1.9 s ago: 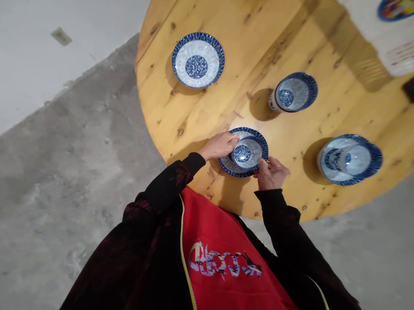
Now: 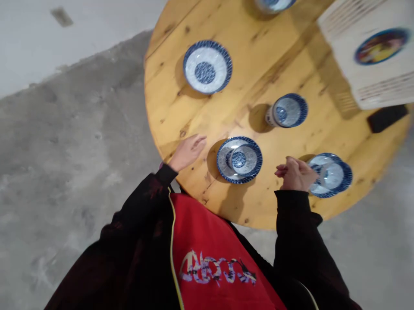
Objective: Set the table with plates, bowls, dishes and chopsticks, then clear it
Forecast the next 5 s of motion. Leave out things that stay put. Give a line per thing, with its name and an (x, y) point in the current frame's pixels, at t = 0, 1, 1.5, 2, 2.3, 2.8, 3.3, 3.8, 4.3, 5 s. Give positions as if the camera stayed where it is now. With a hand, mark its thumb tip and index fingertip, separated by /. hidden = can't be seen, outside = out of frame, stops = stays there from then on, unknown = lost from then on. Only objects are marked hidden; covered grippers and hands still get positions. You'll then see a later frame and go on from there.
blue-and-white patterned bowl: (289, 111) (295, 107) (298, 106) (280, 147) (206, 168) (121, 162) (139, 108) (184, 59) (199, 52) (196, 55)
left hand: (206, 143)/(208, 141) (204, 174)/(205, 171) (235, 148)/(235, 145) (260, 151)/(248, 150) (196, 171)/(192, 170) (114, 165)/(119, 164) (129, 112)/(136, 113) (174, 56)/(166, 64) (204, 43)/(195, 53) (198, 47)/(193, 53)

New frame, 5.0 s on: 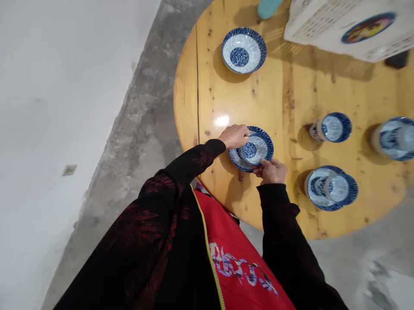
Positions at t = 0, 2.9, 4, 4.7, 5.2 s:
blue-and-white patterned bowl: (254, 149) (245, 145) stops
blue-and-white patterned bowl: (333, 128) (320, 124) (173, 138) (186, 92) (230, 58)
left hand: (245, 138)/(244, 145) (233, 165)/(233, 164) (158, 127)/(166, 123) (179, 74)/(184, 74) (224, 27)/(232, 30)
right hand: (259, 160)/(262, 162) (320, 133)/(325, 133) (175, 141)/(175, 145) (193, 99)/(190, 104) (230, 59)/(228, 61)

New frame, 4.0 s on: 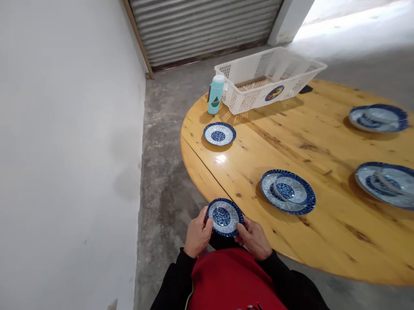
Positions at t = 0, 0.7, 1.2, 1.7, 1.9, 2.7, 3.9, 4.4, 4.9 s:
blue-and-white patterned bowl: (224, 217) (215, 166) (220, 127) (218, 123) (216, 123) stops
left hand: (211, 217)/(212, 208) (202, 170)/(202, 166) (210, 132)/(214, 130) (216, 125)/(218, 129) (216, 127)/(218, 130) (216, 126)/(219, 130) (215, 125)/(222, 126) stops
right hand: (233, 223)/(233, 226) (220, 179)/(220, 183) (226, 143)/(225, 144) (226, 139)/(228, 138) stops

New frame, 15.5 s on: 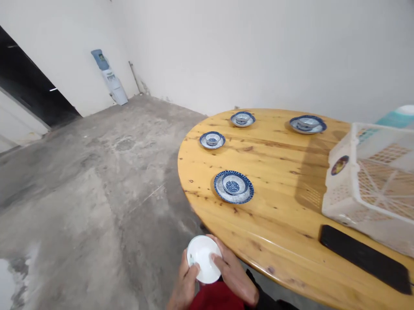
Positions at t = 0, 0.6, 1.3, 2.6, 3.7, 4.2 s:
small white dishes: (204, 258) (174, 207) (161, 170) (198, 147) (248, 140) (250, 143)
left hand: (197, 263)/(196, 248) (170, 206)/(169, 205) (156, 168)/(162, 167) (195, 143)/(200, 146) (242, 136)/(244, 137) (245, 139)/(247, 141)
right hand: (209, 253)/(201, 237) (181, 204)/(177, 194) (164, 171)/(168, 165) (200, 150)/(206, 149) (247, 143)/(252, 144) (249, 146)/(255, 148)

